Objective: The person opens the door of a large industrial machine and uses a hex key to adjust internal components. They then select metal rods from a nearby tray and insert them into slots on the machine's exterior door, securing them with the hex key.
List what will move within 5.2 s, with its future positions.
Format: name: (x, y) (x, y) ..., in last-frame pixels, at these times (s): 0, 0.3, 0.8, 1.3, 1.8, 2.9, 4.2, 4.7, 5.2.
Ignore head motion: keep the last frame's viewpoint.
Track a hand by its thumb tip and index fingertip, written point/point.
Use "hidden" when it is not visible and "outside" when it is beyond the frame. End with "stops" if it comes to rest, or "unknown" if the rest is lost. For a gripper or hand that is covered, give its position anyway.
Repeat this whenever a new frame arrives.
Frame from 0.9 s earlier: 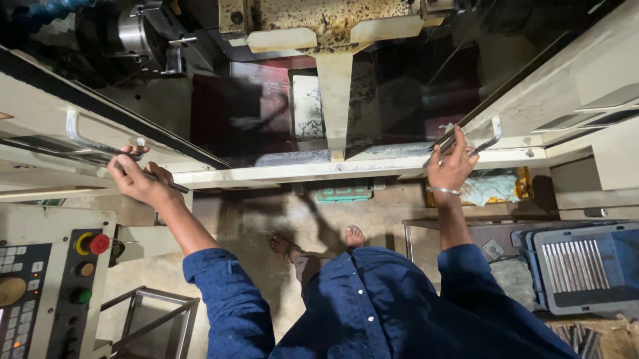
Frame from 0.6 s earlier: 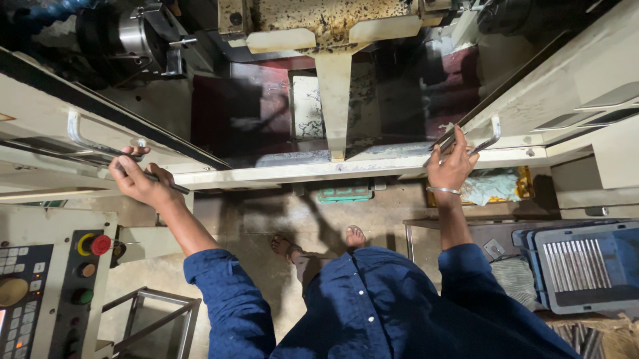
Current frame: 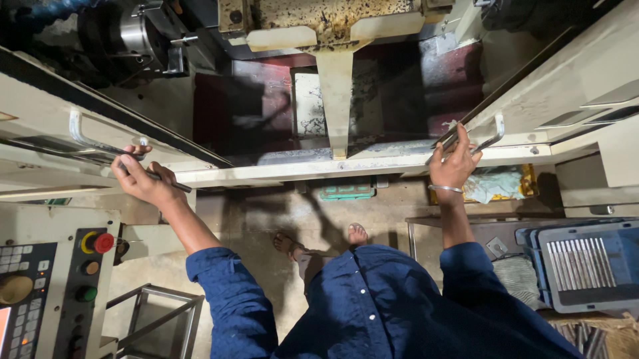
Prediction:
cream sliding machine door with handle: (92, 124) (92, 123) (91, 125) (93, 125) (95, 123) (95, 126) (72, 176) (69, 205) (27, 273)
cream sliding machine door with handle: (552, 92) (554, 91) (553, 90) (548, 90) (528, 92) (521, 98) (566, 153) hidden hidden
dark steel rod: (162, 179) (162, 180) (162, 179) (163, 177) (163, 177) (163, 180) (134, 207) (154, 223) hidden
steel rod: (446, 143) (447, 142) (447, 140) (441, 142) (426, 146) (422, 151) (500, 171) hidden hidden
left hand: (121, 156)/(132, 153) (121, 157)/(130, 153) (120, 157)/(129, 154) (122, 157)/(131, 153) (125, 156)/(133, 151) (124, 159)/(133, 154) (93, 193)/(102, 184) (122, 216)/(136, 204) (155, 228)/(174, 214)
right hand: (439, 147)/(462, 125) (440, 145)/(462, 124) (440, 145)/(463, 122) (434, 147)/(458, 125) (421, 150)/(440, 126) (414, 152)/(432, 131) (500, 171)/(531, 147) (361, 222)/(357, 217) (266, 51)/(270, 54)

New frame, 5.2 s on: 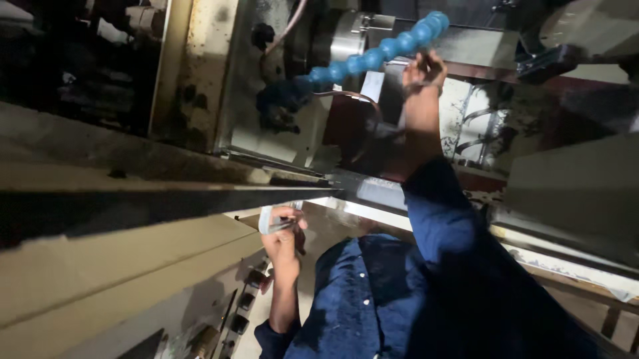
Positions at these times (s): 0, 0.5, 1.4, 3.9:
cream sliding machine door with handle: (170, 249) (192, 281) (185, 261) hidden
shiny machined steel rod: (401, 62) hidden hidden outside
left hand: (282, 233)/(294, 213) (283, 235)/(299, 221) (286, 230)/(297, 208) outside
right hand: (431, 39)/(433, 44) (485, 16)/(487, 10) (415, 65)/(414, 50) (618, 317)/(624, 303)

